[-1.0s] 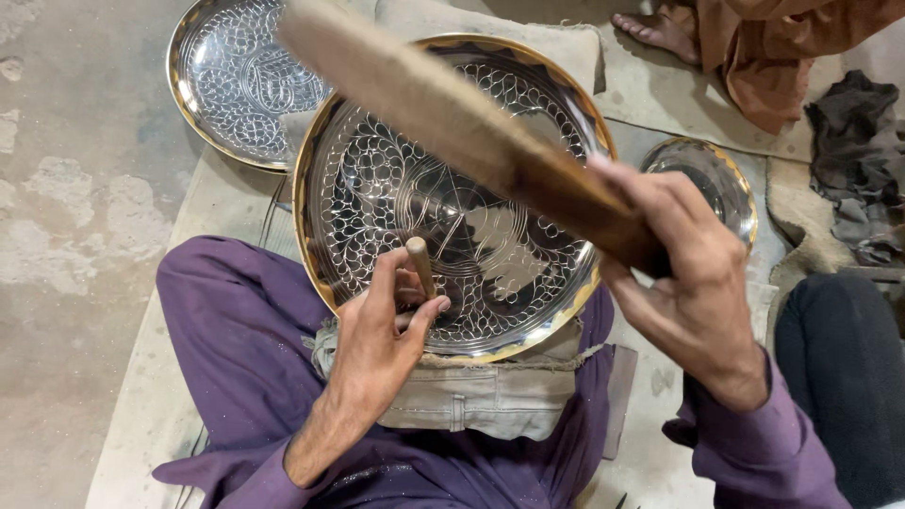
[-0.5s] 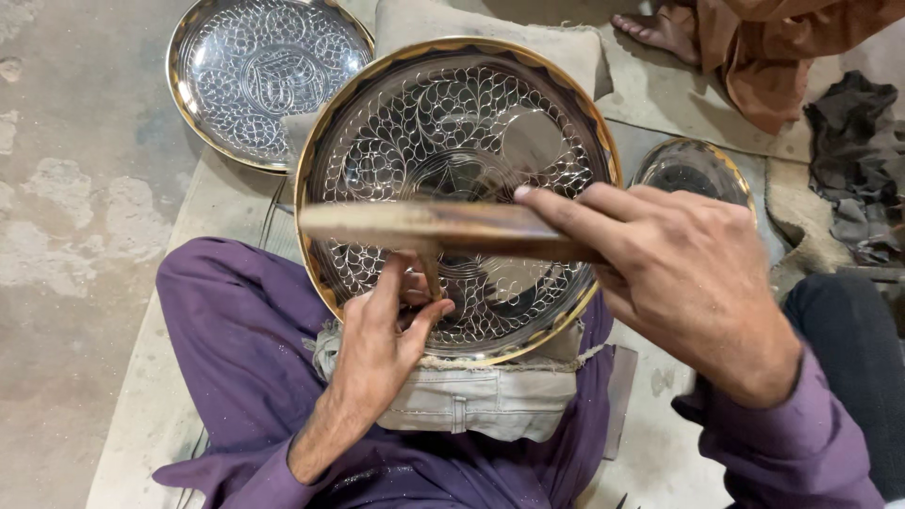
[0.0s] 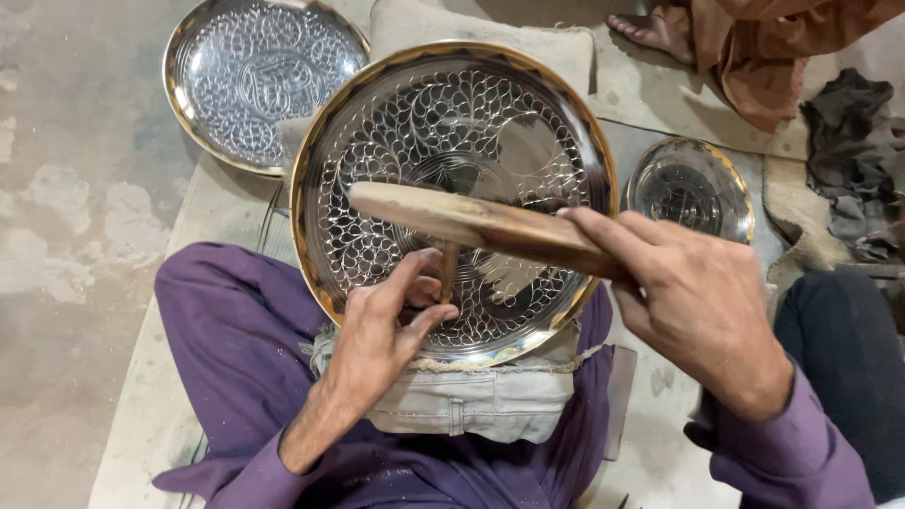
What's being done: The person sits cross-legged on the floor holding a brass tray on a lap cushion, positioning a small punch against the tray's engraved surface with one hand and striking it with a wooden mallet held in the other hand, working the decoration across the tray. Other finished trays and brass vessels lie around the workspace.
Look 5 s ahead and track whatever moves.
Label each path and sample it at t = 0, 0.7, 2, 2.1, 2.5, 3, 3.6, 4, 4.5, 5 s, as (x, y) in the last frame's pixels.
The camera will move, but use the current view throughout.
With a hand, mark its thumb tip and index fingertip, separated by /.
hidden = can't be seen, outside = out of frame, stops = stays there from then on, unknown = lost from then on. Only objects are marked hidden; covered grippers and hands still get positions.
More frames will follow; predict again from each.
flat wooden mallet: (495, 230) (601, 309) (666, 450) (571, 406) (650, 361) (595, 352) (653, 268) (537, 192) (503, 172) (462, 233)
small engraving punch: (448, 276) (489, 303) (495, 344) (492, 341) (507, 299) (506, 325) (484, 282) (459, 264) (427, 273) (429, 280)
left hand: (453, 311)/(440, 256) (455, 330)/(500, 278) (446, 333)/(506, 327) (445, 327)/(507, 318) (476, 322)/(517, 277) (464, 317)/(516, 302) (456, 312)/(482, 258) (450, 301)/(454, 248) (441, 298)/(422, 253) (447, 297)/(421, 253)
right hand: (606, 267)/(575, 200) (618, 367)/(626, 318) (581, 473)/(605, 434) (591, 474)/(611, 432) (614, 428)/(661, 392) (611, 401)/(644, 357) (620, 341)/(629, 276) (609, 256)/(600, 190) (598, 242)/(585, 161) (577, 229)/(536, 173)

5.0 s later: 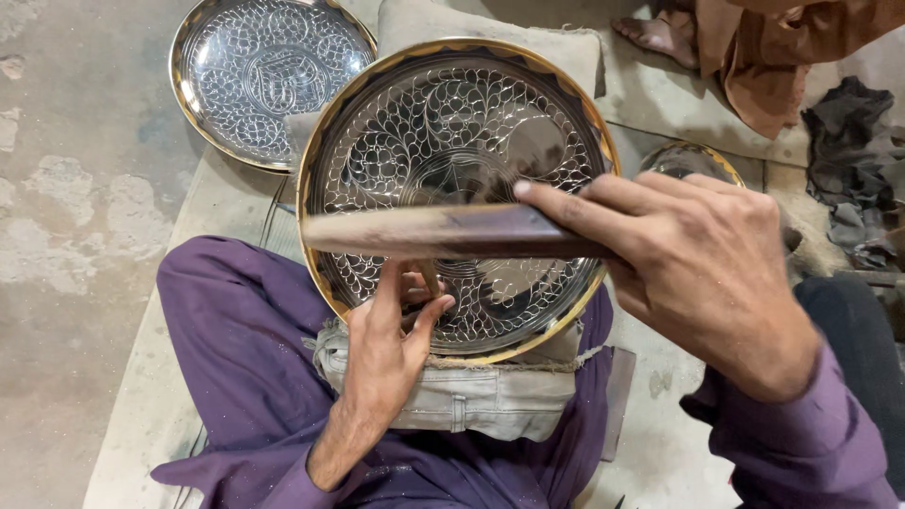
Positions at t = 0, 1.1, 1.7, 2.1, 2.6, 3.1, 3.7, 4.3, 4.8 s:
flat wooden mallet: (464, 232) (609, 227) (587, 333) (653, 383) (716, 401) (683, 309) (591, 330) (696, 245) (547, 137)
small engraving punch: (430, 279) (486, 283) (502, 313) (503, 324) (451, 237) (499, 282) (509, 318) (488, 274) (447, 253)
left hand: (447, 296)/(422, 252) (469, 321)/(492, 262) (465, 329)/(510, 288) (465, 332)/(514, 305) (443, 279)/(464, 222) (473, 307)/(512, 264) (474, 311)/(524, 300) (463, 299)/(492, 248) (444, 288)/(441, 237)
right hand: (579, 230)/(539, 173) (626, 319)/(661, 249) (614, 397)/(630, 358) (590, 420)/(606, 388) (610, 414)/(638, 403) (616, 378)/(630, 371) (595, 347)/(608, 340) (597, 331)/(630, 291) (602, 254)/(618, 197)

